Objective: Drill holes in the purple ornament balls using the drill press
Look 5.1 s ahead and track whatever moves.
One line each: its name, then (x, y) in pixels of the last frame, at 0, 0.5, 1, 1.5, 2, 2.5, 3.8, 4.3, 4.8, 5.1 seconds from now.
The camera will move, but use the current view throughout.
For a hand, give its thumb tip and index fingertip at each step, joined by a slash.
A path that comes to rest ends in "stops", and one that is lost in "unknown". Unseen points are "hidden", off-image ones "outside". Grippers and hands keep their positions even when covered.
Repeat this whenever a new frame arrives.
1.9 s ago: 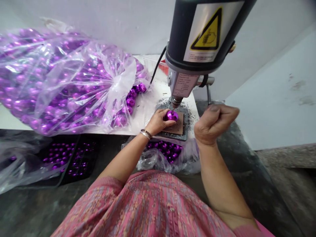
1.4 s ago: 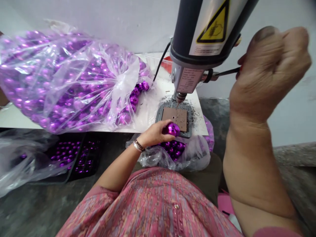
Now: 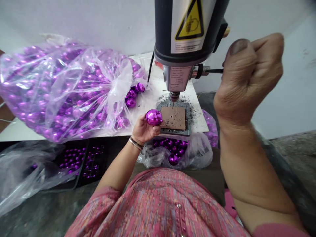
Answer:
drill press feed lever with red knob: (217, 71) (216, 73) (217, 72) (216, 73) (213, 77) (212, 83) hidden hidden hidden (214, 74)
purple ornament ball: (154, 118) (160, 116) (167, 112) (172, 113) (173, 112) (173, 112) (168, 131) hidden hidden hidden
left hand: (148, 109)/(161, 116) (162, 117)/(163, 114) (172, 116)/(170, 109) (175, 120)/(172, 106) (174, 120)/(171, 105) (174, 120)/(171, 106) (168, 139)/(168, 121) (166, 158)/(169, 147) unknown
right hand: (246, 35)/(240, 66) (244, 43)/(240, 70) (240, 42)/(242, 67) (243, 44)/(244, 67) (235, 65)/(223, 78) (226, 84)/(215, 89) unknown

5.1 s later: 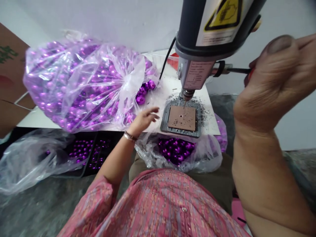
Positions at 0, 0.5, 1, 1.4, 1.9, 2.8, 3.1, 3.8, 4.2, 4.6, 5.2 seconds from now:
drill press feed lever with red knob: (240, 70) (241, 70) (242, 71) (243, 70) (243, 69) (248, 53) (250, 52) (242, 66) (236, 76) (234, 78) (232, 82)
purple ornament ball: hidden (143, 98) (158, 106) (160, 107) (170, 109) (176, 111) (178, 112) (182, 112) stops
left hand: (154, 117)/(159, 111) (146, 103)/(144, 97) (153, 101)/(159, 99) (157, 101)/(160, 104) (173, 106)/(170, 104) (182, 116)/(178, 107) (185, 119)/(181, 106) (186, 120)/(184, 109) stops
right hand: (294, 35)/(263, 68) (299, 33)/(259, 69) (292, 41)/(255, 72) (291, 44)/(253, 73) (290, 45)/(251, 73) outside/(305, 14) outside/(306, 11) (268, 33)/(276, 57) (251, 72)/(243, 85) (245, 82)/(238, 90) (241, 90)/(234, 95)

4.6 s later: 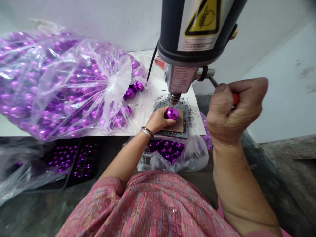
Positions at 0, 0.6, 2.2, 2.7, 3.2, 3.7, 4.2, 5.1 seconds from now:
drill press feed lever with red knob: (215, 84) (214, 88) hidden hidden (225, 66) (226, 67) stops
purple ornament ball: hidden hidden hidden (127, 112) (140, 109) (157, 111) (165, 112) (170, 114)
left hand: (174, 121)/(173, 111) (175, 121)/(173, 112) (74, 144)/(76, 140) (126, 114)/(127, 108) (141, 113)/(143, 102) (160, 111)/(159, 106) (170, 118)/(168, 109) (175, 119)/(172, 110)
right hand: (225, 88)/(219, 95) (222, 96)/(216, 99) unknown

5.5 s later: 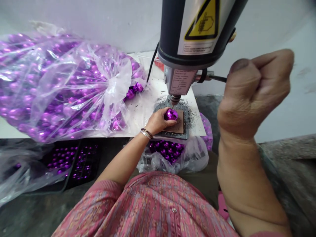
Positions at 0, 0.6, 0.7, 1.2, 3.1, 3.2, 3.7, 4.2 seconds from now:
drill press feed lever with red knob: (220, 79) (214, 87) (214, 88) (212, 89) (222, 75) stops
purple ornament ball: hidden hidden hidden hidden (126, 120) (136, 116) (139, 109) (141, 108)
left hand: (175, 122)/(171, 109) (175, 122)/(172, 110) (175, 122)/(173, 110) (176, 121)/(172, 110) (120, 125)/(123, 113) (120, 124)/(123, 111) (133, 107)/(137, 99) (144, 107)/(144, 106)
right hand: (249, 60)/(235, 79) (229, 93)/(219, 98) (226, 96)/(217, 99) (224, 100)/(216, 102) (264, 41)/(240, 77) (261, 43)/(239, 77) (265, 42)/(242, 76) (266, 43)/(246, 76)

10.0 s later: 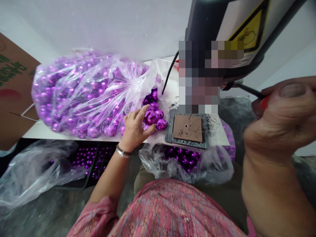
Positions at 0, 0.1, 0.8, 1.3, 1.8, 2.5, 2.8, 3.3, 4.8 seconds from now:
drill press feed lever with red knob: (251, 91) (251, 91) (253, 90) (256, 89) (260, 88) (258, 90) (253, 89) (246, 95) (259, 80)
purple ornament ball: (151, 117) (158, 136) (175, 145) (177, 118) (181, 119) (187, 122) (188, 122) (188, 123) (195, 153)
left hand: (154, 125)/(150, 108) (154, 136)/(157, 124) (176, 148)/(177, 138) (182, 118)/(180, 118) (188, 124)/(183, 117) (192, 130)/(189, 116) (192, 130)/(189, 117) (193, 130)/(188, 115) (176, 134)/(174, 123)
right hand: (298, 84)/(262, 85) (301, 84)/(260, 88) (298, 81)/(266, 97) (298, 83)/(260, 93) (303, 82)/(261, 92) (297, 85)/(258, 95) (288, 70)/(278, 100) (274, 98)/(255, 110) outside/(307, 60)

